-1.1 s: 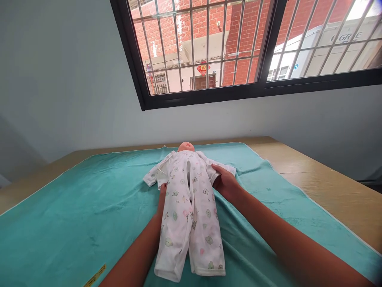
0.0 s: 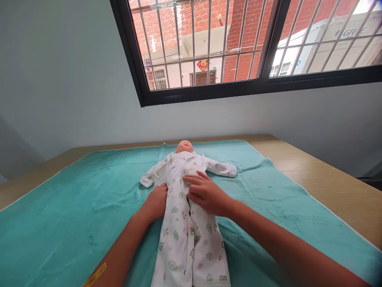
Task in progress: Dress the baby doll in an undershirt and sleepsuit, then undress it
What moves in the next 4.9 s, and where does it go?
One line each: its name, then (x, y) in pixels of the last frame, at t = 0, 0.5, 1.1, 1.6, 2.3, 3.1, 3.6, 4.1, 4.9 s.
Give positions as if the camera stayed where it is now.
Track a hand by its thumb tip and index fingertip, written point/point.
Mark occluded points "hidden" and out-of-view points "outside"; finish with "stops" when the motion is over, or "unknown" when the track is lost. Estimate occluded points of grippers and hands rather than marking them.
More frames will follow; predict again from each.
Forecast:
white printed baby shirt: (186, 167) (186, 167) (180, 171) (177, 172) (175, 172) (177, 170) (181, 173) (185, 173) (186, 175)
left hand: (176, 201)/(178, 199) (165, 196)/(168, 201) (156, 186)/(155, 187) (154, 186)/(152, 187) (133, 171)/(134, 175) (185, 185)/(185, 188) (174, 191)/(179, 187) (170, 200)/(174, 198) (152, 184)/(149, 189)
right hand: (190, 193)/(193, 202) (190, 198)/(184, 195) (181, 166)/(179, 159) (173, 165)/(177, 161) (165, 159)/(163, 161) unknown

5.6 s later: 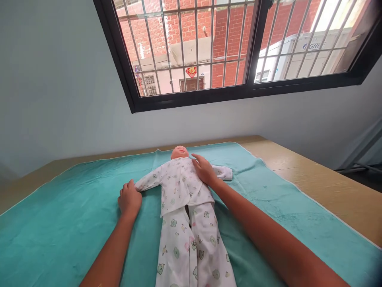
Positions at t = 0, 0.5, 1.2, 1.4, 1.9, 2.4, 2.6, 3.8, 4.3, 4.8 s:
white printed baby pants: (192, 245) (192, 245) (192, 245) (192, 245) (192, 245) (192, 251) (192, 244) (194, 256) (194, 249) (192, 243)
left hand: (134, 190)/(134, 180) (150, 183)/(149, 172) (147, 188)/(145, 177) (139, 190)/(137, 179) (128, 193)/(129, 184) (151, 209)/(155, 199) outside/(192, 275) outside (180, 207)/(182, 197) (179, 211)/(179, 201)
right hand: (193, 160)/(190, 155) (225, 168)/(231, 173) (231, 164)/(231, 161) (217, 175)/(215, 165) (235, 170)/(227, 165) (220, 282)/(227, 258) outside outside (194, 210)/(192, 209) (190, 247)/(200, 247)

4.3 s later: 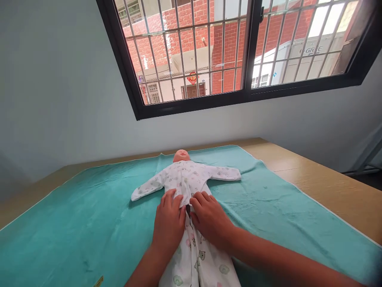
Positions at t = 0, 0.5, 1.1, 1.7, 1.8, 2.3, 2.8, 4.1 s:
white printed baby pants: (193, 243) (192, 238) (188, 236) (194, 241) (193, 241) (191, 235) (192, 239) (192, 239)
left hand: (181, 204)/(183, 196) (180, 209)/(180, 200) (178, 206)/(180, 208) (182, 224)/(194, 206) (183, 224)/(195, 208) (180, 210)/(185, 206) (179, 168)/(180, 166) (181, 183)/(178, 183)
right hand: (194, 207)/(192, 206) (190, 240)/(199, 241) (190, 265)/(203, 260) (196, 267)/(202, 262) (195, 266)/(201, 262) (190, 275)/(195, 279) (189, 170)/(193, 176) (184, 182)/(186, 184)

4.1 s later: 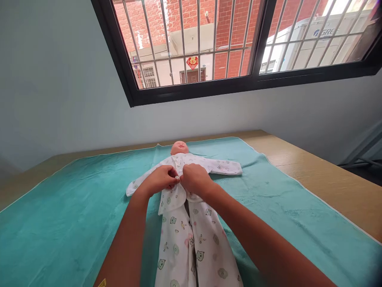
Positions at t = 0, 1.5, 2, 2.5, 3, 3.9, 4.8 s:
left hand: (180, 181)/(177, 180) (187, 178)/(186, 177) (187, 178)/(185, 179) (187, 178)/(184, 178) (189, 176)/(185, 178) (185, 176)/(182, 175) (178, 166)/(180, 167)
right hand: (184, 178)/(186, 180) (184, 172)/(188, 176) (187, 174)/(188, 178) (189, 179)/(187, 176) (189, 178)/(187, 176) (188, 174)/(188, 175) (181, 165)/(186, 168)

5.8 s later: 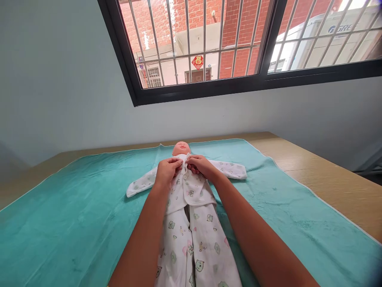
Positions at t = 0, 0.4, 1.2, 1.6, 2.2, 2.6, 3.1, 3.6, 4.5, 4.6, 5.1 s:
left hand: (185, 162)/(183, 162) (184, 161)/(184, 163) (186, 164)/(185, 165) (185, 165)/(185, 165) (185, 164)/(185, 165) (184, 163)/(183, 162) (182, 165)/(181, 159) (180, 157)/(180, 159) (178, 154)/(179, 154) stops
right hand: (187, 163)/(189, 167) (187, 162)/(189, 168) (188, 166)/(188, 168) (187, 165)/(188, 166) (187, 166)/(188, 165) (188, 167)/(186, 165) (188, 164)/(189, 162) (184, 155)/(189, 163) (183, 153)/(184, 157) stops

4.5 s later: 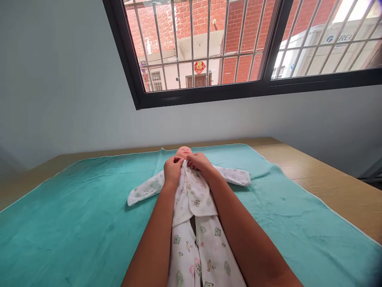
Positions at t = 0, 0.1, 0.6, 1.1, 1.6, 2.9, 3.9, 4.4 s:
left hand: (183, 160)/(183, 160) (183, 159)/(183, 160) (184, 160)/(185, 161) (185, 160)/(185, 161) (185, 160)/(186, 162) (183, 163)/(186, 163) (182, 164)/(182, 160) (169, 171)/(170, 174)
right hand: (187, 159)/(189, 163) (187, 158)/(188, 162) (187, 158)/(189, 164) (186, 160)/(188, 165) (187, 163)/(188, 164) (188, 165)/(188, 163) (187, 164)/(189, 162) (198, 164)/(196, 167)

